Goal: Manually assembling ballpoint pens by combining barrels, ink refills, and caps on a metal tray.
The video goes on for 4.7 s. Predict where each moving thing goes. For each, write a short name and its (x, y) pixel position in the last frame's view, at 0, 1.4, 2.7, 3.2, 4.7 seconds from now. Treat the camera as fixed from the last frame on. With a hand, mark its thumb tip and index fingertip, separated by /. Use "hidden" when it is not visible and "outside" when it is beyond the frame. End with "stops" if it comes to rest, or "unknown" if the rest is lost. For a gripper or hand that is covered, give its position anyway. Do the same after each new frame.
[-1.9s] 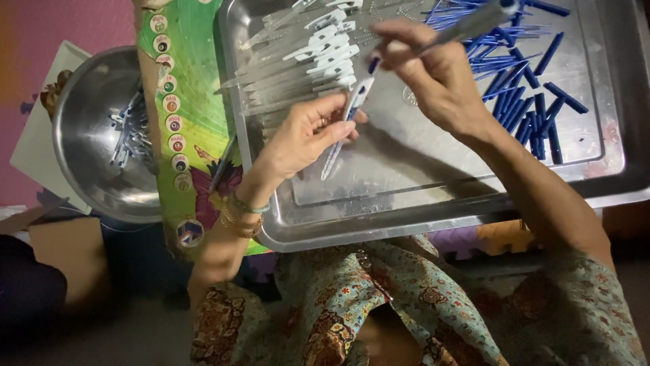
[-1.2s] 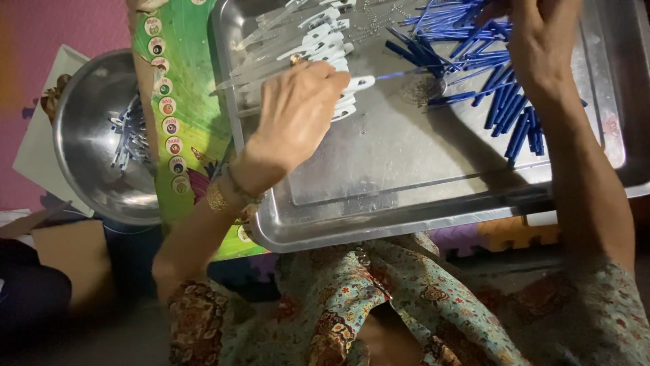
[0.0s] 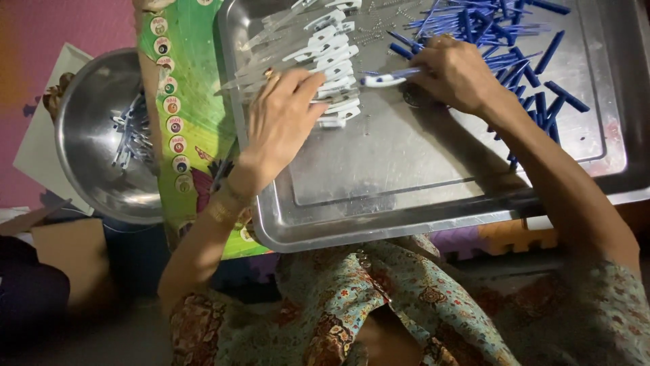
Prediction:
blue and white ballpoint pen: (404, 75) (396, 123) (378, 50) (471, 67) (425, 63)
clear pen with white clip: (222, 165) hidden (316, 133) (343, 118) (351, 134)
left hand: (324, 101)/(326, 76) (241, 135)/(226, 118) (314, 147)/(315, 124) (348, 127)/(350, 107) (355, 138)/(370, 112)
right hand: (416, 75)/(415, 67) (406, 101)/(392, 98) (345, 99)/(338, 94) (401, 77)/(390, 97) (392, 83)/(377, 65)

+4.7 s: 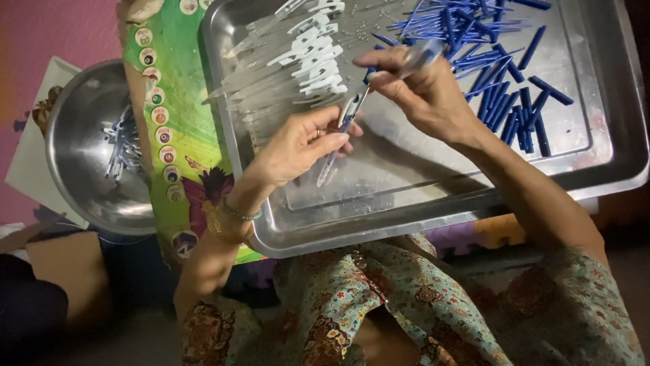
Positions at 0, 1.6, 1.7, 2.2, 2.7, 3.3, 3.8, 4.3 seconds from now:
blue and white ballpoint pen: (409, 64) (456, 43) (453, 61) (469, 48) (464, 37) (458, 23) (436, 39) (456, 22)
clear pen with white clip: (340, 137) (315, 97) (303, 86) hidden hidden hidden hidden hidden
left hand: (344, 141)/(358, 114) (315, 85)/(302, 90) (299, 88)/(289, 103) (339, 119)/(336, 124) (292, 114)/(301, 101) (200, 129)/(188, 106) (404, 68)/(402, 61) (376, 56)/(379, 53)
right hand: (378, 86)/(362, 67) (465, 59)/(467, 56) (470, 57)/(466, 48) (478, 48)/(475, 41) (502, 14)/(497, 6) (470, 21)/(467, 14) (452, 45)/(456, 36) (468, 32)/(473, 19)

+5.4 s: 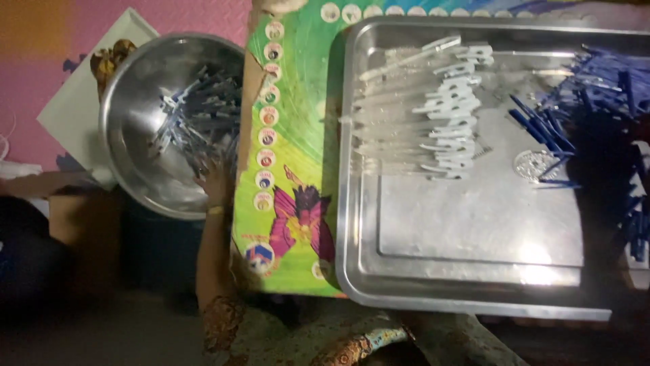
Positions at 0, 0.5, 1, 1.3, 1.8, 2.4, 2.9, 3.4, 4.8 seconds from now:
blue and white ballpoint pen: hidden hidden (621, 59) (434, 110) (378, 115) (473, 82) (584, 92) (606, 139) (473, 225)
bunch of blue and white pens: hidden hidden (214, 173) (215, 182) (162, 202) (309, 180) (313, 163) stops
clear pen with white clip: hidden hidden hidden hidden hidden hidden (254, 146) (355, 148) (420, 162)
left hand: (224, 153)/(215, 138) (244, 173)/(241, 173) (238, 186)/(230, 174) (233, 212)/(214, 195) (185, 218)/(168, 193) (278, 152)/(273, 145) (258, 134)/(255, 147) (359, 161)/(360, 121) (431, 166)/(432, 138)

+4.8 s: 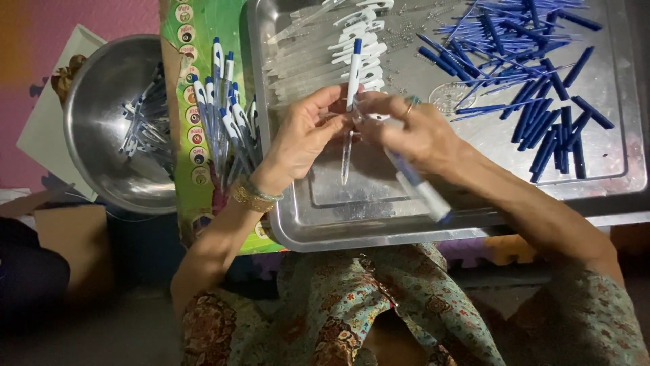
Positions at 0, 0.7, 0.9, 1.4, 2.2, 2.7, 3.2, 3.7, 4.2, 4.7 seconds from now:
blue and white ballpoint pen: (404, 171) (504, 60) (535, 24) (500, 39) (487, 63) (518, 51) (532, 42) (564, 30) (570, 68) (584, 49)
clear pen with white clip: (350, 114) (341, 137) (350, 103) (351, 64) hidden hidden hidden hidden hidden hidden
left hand: (361, 117)/(360, 89) (351, 137)/(366, 108) (353, 92)/(372, 82) (344, 62)/(333, 72) (347, 83)/(344, 87) (317, 80)/(333, 69) (355, 79)/(358, 54) (337, 64)/(347, 50) (210, 116)/(204, 116) (219, 120)/(208, 108)
right hand: (370, 128)/(370, 118) outside/(506, 29) (526, 29)/(524, 16) (480, 63)/(475, 54) (517, 51)/(502, 50) (527, 49)/(527, 40) (513, 51)/(522, 52) (560, 37)/(560, 21) (630, 30)/(590, 28) (571, 31)/(548, 67)

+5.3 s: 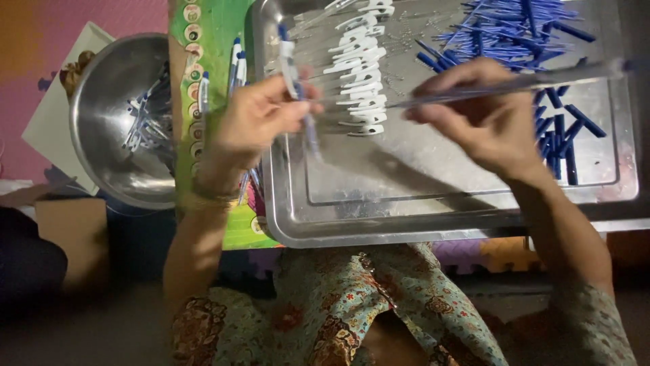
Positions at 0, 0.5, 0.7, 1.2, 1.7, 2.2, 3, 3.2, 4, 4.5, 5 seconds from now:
blue and white ballpoint pen: (508, 85) (457, 118) (463, 117) (415, 171) (460, 44) (444, 61) (430, 77) (426, 80) (565, 36) (529, 48) (474, 68)
clear pen with white clip: (298, 94) (355, 103) (358, 103) (361, 106) (376, 123) (351, 96) (318, 88) hidden hidden hidden hidden
clear pen with white clip: hidden hidden hidden hidden hidden hidden hidden hidden hidden (246, 146) (306, 135)
left hand: (301, 109)/(312, 83) (358, 117)/(367, 87) (359, 118)/(370, 87) (371, 114)/(375, 91) (382, 128)/(397, 111) (351, 79)/(359, 81) (322, 76)/(333, 73) (319, 94)/(332, 78) (253, 79)/(257, 73) (236, 122)/(233, 126) (298, 124)/(309, 98)
right hand: (426, 110)/(438, 92) (387, 112)/(399, 101) (387, 107)/(407, 101) (380, 128)/(384, 122) (420, 68)/(410, 71) (560, 1)/(525, 39) (432, 84)/(443, 73) (436, 85)/(442, 77) (541, 54)/(548, 63) (498, 65)/(494, 80) (429, 93)/(410, 76)

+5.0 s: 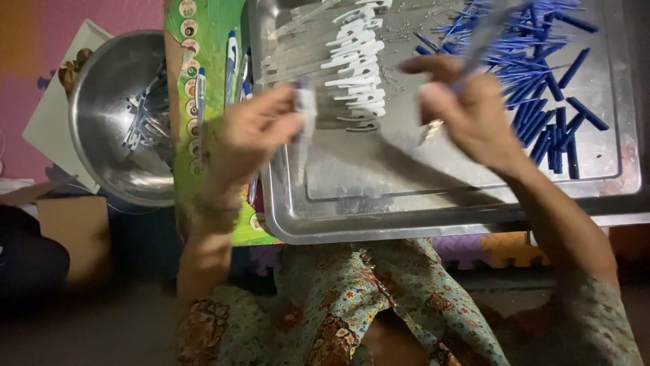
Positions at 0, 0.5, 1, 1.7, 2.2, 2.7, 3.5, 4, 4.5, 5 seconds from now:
blue and white ballpoint pen: (473, 59) (429, 57) (472, 81) (466, 92) (416, 178) (484, 27) (494, 38) (523, 36) (508, 47) (573, 33)
clear pen with white clip: (303, 132) (363, 132) (353, 111) (365, 119) (358, 122) (359, 145) (347, 112) (325, 127) (328, 135) (330, 135)
blue pen plunger: hidden (376, 77) (351, 50) (367, 61) (369, 60) (427, 73) hidden hidden hidden hidden
left hand: (295, 121)/(306, 94) (365, 135)/(376, 114) (354, 122)/(364, 89) (365, 132)/(374, 106) (366, 127)/(368, 102) (366, 147)/(380, 122) (348, 105)/(365, 100) (324, 113)/(329, 112) (372, 118)/(381, 104) (223, 115)/(213, 98)
right hand: (428, 87)/(408, 69) (401, 71)/(390, 73) (400, 108)/(413, 95) (395, 105)/(416, 96) (375, 132)/(380, 140) (457, 39)/(442, 37) (458, 66)/(448, 72) (480, 42)/(481, 51) (463, 77)/(461, 76) (558, 44)/(558, 32)

